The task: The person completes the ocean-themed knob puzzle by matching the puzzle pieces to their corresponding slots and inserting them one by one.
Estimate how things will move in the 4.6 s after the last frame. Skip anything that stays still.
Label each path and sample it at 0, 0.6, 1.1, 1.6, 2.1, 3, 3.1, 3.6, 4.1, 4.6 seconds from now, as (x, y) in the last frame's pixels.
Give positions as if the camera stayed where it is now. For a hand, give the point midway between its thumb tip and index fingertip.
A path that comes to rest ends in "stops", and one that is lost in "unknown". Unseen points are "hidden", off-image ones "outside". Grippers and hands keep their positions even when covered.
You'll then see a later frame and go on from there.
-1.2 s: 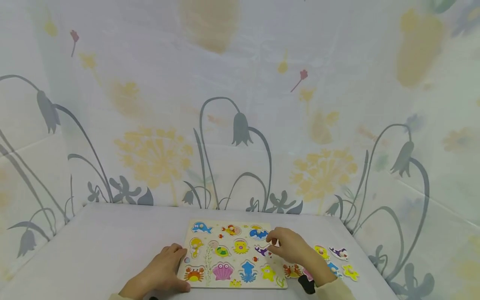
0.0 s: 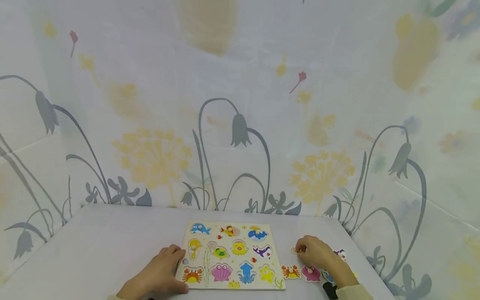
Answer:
green turtle puzzle piece: (301, 252) (301, 254) (296, 248) (272, 244) (244, 245) (217, 251) stops
right hand: (299, 253) (303, 254) (296, 248) (272, 243) (246, 244) (219, 249) stops

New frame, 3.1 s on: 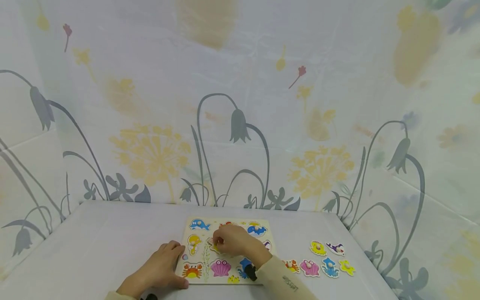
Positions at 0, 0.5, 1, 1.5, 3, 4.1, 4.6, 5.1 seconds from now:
right hand: (218, 245) (216, 246) (217, 246) (217, 246) (293, 242) (313, 246) stops

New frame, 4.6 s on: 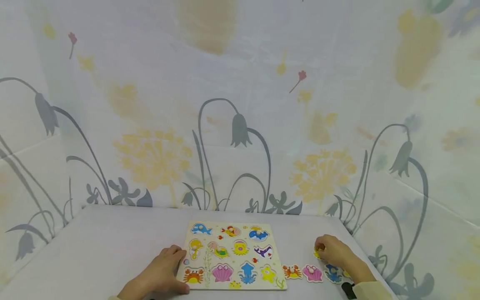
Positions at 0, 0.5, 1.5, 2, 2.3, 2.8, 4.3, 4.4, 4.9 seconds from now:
round yellow octopus puzzle piece: (319, 252) (319, 252) (276, 242) (244, 247) (239, 248) stops
right hand: (319, 251) (319, 251) (275, 241) (246, 243) (240, 245) (239, 246) (261, 241) (267, 241) (301, 240)

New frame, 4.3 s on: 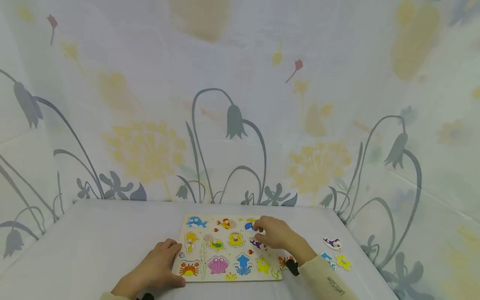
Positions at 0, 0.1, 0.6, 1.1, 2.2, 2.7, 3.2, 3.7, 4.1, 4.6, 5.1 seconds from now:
purple whale puzzle piece: (332, 243) (332, 243) hidden hidden (331, 242) (330, 243) (313, 237) (287, 235) (271, 238) (259, 243) (258, 243)
right hand: (257, 234) (263, 234) (296, 232) (321, 235) (333, 243) (332, 243) (314, 238) (288, 235) (273, 236) (262, 241) (259, 244)

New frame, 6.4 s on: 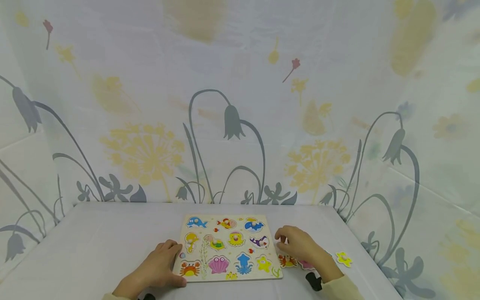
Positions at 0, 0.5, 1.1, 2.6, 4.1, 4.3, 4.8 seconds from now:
orange crab puzzle piece: (288, 262) (288, 262) (286, 261) (258, 251) (189, 268) stops
right hand: (277, 242) (284, 253) (285, 259) (258, 250) (191, 266) stops

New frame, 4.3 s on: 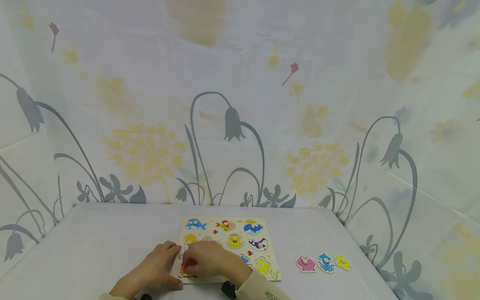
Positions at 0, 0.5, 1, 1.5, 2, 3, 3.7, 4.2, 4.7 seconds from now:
pink shell puzzle piece: (306, 264) (306, 264) (306, 264) (306, 264) (306, 264) (306, 264) (305, 264) (304, 264) (296, 263)
right hand: (188, 268) (188, 270) (199, 264) (239, 257) (273, 254) (306, 258) (304, 261) (304, 262) (295, 260)

